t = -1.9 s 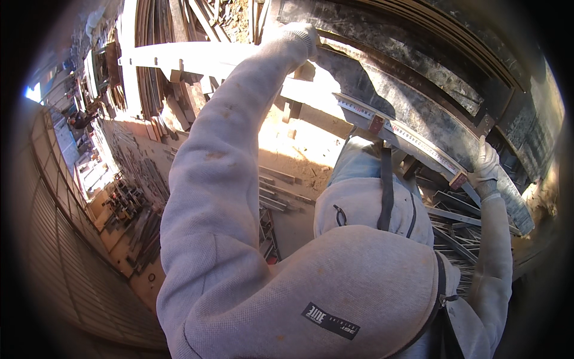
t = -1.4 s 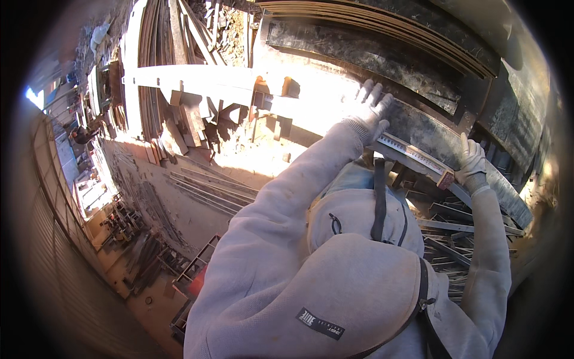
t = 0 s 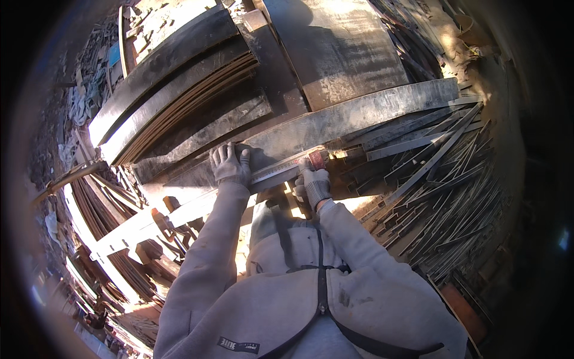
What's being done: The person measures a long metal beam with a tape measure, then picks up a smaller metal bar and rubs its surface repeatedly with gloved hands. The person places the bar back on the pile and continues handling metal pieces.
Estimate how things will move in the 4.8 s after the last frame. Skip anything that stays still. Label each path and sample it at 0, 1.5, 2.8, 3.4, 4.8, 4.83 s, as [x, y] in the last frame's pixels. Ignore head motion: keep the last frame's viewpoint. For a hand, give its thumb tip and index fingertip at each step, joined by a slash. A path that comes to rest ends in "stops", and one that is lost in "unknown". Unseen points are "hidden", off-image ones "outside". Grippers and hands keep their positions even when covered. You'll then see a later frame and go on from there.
long grey plywood board: [300, 135] [297, 123] [216, 151] [216, 164] [261, 161] [261, 159]
sliding saw table with ruler fence: [238, 187] [233, 169] [219, 197] [215, 204] stops
left hand: [247, 150]/[231, 143] [237, 135]/[226, 130] [201, 201]/[184, 209] [184, 202]/[172, 196] [175, 188]/[167, 185] [175, 188]/[165, 184]
right hand: [302, 158]/[301, 177] [297, 143]/[295, 162] [240, 164]/[225, 134] [232, 176]/[216, 150] [211, 177]/[210, 166] [210, 178]/[209, 165]

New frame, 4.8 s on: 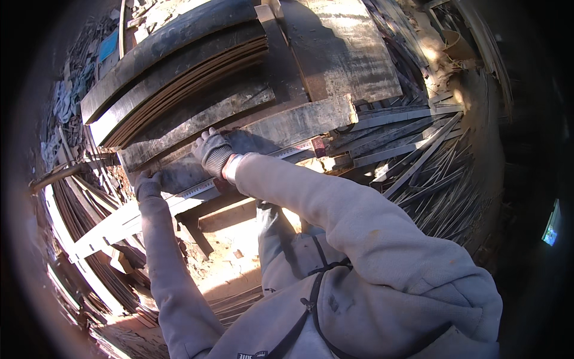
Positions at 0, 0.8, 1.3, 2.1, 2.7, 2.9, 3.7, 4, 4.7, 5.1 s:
long grey plywood board: [251, 139] [249, 134] [251, 120] [237, 140] [233, 152] [244, 170] [243, 185] [217, 163] [204, 155] [291, 162]
small stack of grey plywood strips: [197, 124] [197, 124] [197, 124] [197, 124] [197, 124] [197, 124] [197, 124] [201, 139] [209, 170] [280, 166]
small square plywood offcut: hidden hidden [335, 92] [347, 76] [384, 177] [531, 231] hidden hidden hidden hidden
sliding saw table with ruler fence: [206, 188] [223, 182] [227, 177] [237, 180] [230, 217] stops
left hand: [158, 173]/[147, 169] [247, 138]/[235, 123] [243, 128]/[230, 115] [246, 135]/[233, 121] [241, 145]/[223, 128] [249, 162]/[233, 143] [261, 203]/[244, 150] [228, 183]/[217, 125] [132, 200]/[128, 200] [182, 176]/[192, 176]
right hand: [199, 159]/[198, 145] [262, 159]/[256, 131] [261, 135]/[255, 118] [342, 81]/[337, 63] [402, 187]/[392, 187] [516, 253]/[512, 247] [365, 133]/[367, 130] [342, 105]/[343, 111] [282, 112]/[315, 110] [383, 126]/[375, 127]

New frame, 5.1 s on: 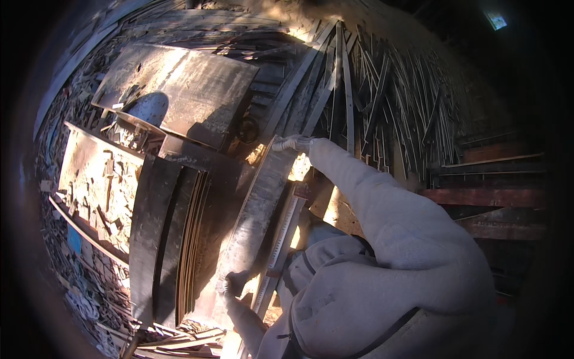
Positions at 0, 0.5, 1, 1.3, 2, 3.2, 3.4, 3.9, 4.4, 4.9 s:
long grey plywood board: [254, 214] [323, 190] [439, 197] [434, 185] [462, 139] [457, 40] [454, 33] [447, 24] [459, 33] [463, 51]
small stack of grey plywood strips: [254, 218] [324, 182] [444, 190] [438, 180] [465, 136] [459, 40] [455, 33] [449, 25] [460, 33] [464, 52]
left hand: [218, 275]/[223, 269] [234, 225]/[242, 219] [374, 137]/[376, 145] [390, 134]/[386, 141] [443, 110]/[437, 116] [449, 24]/[447, 26] [447, 19]/[444, 20] [440, 10]/[439, 11] [459, 29]/[459, 32] [450, 32]/[448, 32]
right hand: [269, 148]/[270, 147] [391, 161]/[381, 146] [470, 214]/[468, 201] [460, 198]/[456, 193] [480, 154]/[475, 153] [468, 57]/[465, 58] [464, 50]/[460, 49] [455, 32]/[452, 34] [461, 34]/[459, 37] [462, 48]/[461, 51]

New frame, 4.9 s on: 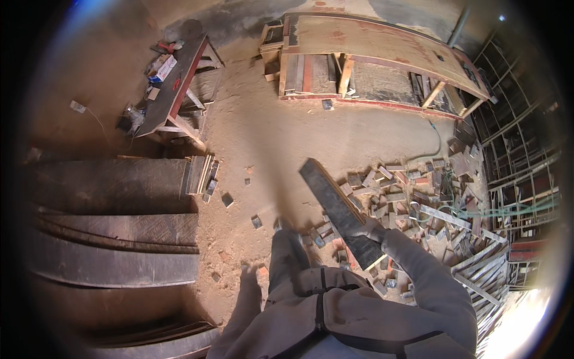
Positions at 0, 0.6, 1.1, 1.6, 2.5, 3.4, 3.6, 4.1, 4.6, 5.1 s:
long grey plywood board: [341, 214] [337, 175] [312, 74] hidden hidden hidden hidden hidden hidden hidden
small stack of grey plywood strips: [345, 209] [341, 173] [312, 74] hidden hidden hidden hidden hidden hidden hidden
left hand: [260, 271]/[254, 264] [219, 178]/[217, 180] [218, 179]/[217, 187] [225, 156]/[225, 154] [305, 207]/[305, 207] [424, 351]/[424, 351] [432, 341]/[431, 341] [440, 349]/[438, 348] [484, 358]/[484, 357] [490, 337]/[489, 338]
right hand: [350, 238]/[353, 228] [341, 187]/[344, 189] [308, 82]/[317, 79] [317, 155]/[320, 158] [259, 303]/[262, 302] [327, 349]/[324, 345] outside outside outside outside

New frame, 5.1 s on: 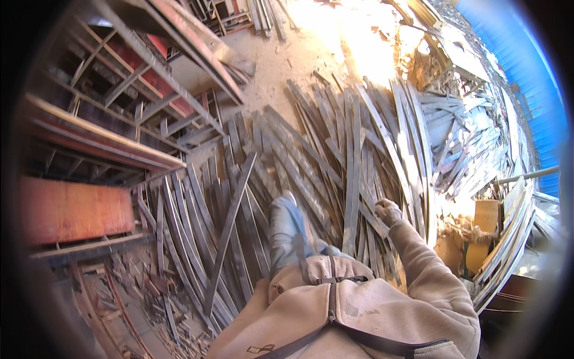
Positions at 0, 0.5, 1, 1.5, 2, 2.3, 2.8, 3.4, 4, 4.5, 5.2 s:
bundle of black plywood strips: hidden hidden hidden hidden [430, 9] [430, 9] [430, 9] [427, 7] [419, 2] [427, 8] [432, 8]
left hand: [269, 276]/[272, 277] [241, 129]/[241, 131] [240, 68]/[241, 70] [278, 36]/[277, 36] [352, 4]/[352, 6] [384, 8]/[383, 10] [407, 10]/[407, 12] [419, 6]/[417, 10] [416, 4]/[417, 8] [412, 7]/[410, 12] [436, 10]/[435, 13]
right hand: [376, 208]/[376, 206] [345, 158]/[345, 162] [324, 85]/[324, 90] [336, 20]/[336, 24] [369, 55]/[367, 58] [410, 36]/[410, 39] [432, 18]/[444, 20] [436, 20]/[442, 23] [428, 15]/[436, 16] [436, 22]/[443, 22] [421, 7]/[429, 16]

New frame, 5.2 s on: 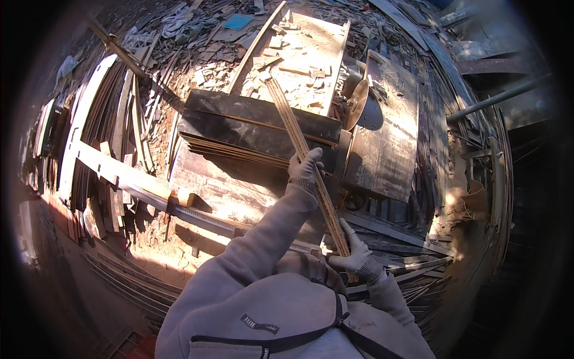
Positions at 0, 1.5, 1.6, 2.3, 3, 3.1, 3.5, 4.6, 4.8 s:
bundle of black plywood strips: [309, 166] [382, 218] [381, 218] [387, 204] [380, 212] [379, 220] [371, 217] [369, 184] [367, 182]
left hand: [315, 148]/[314, 151] [388, 215]/[390, 219] [387, 216]/[390, 220] [351, 208]/[347, 206] [347, 199]/[342, 200] [368, 178]/[365, 185] [373, 183]/[375, 188] [360, 157]/[358, 162] [360, 156]/[358, 159]
right hand: [331, 260]/[344, 221] [352, 294]/[380, 264] [352, 294]/[380, 264] [372, 252]/[392, 224] [367, 262]/[384, 234] [368, 273]/[383, 242] [362, 277]/[381, 247] [367, 241]/[381, 213] [365, 240]/[380, 212]

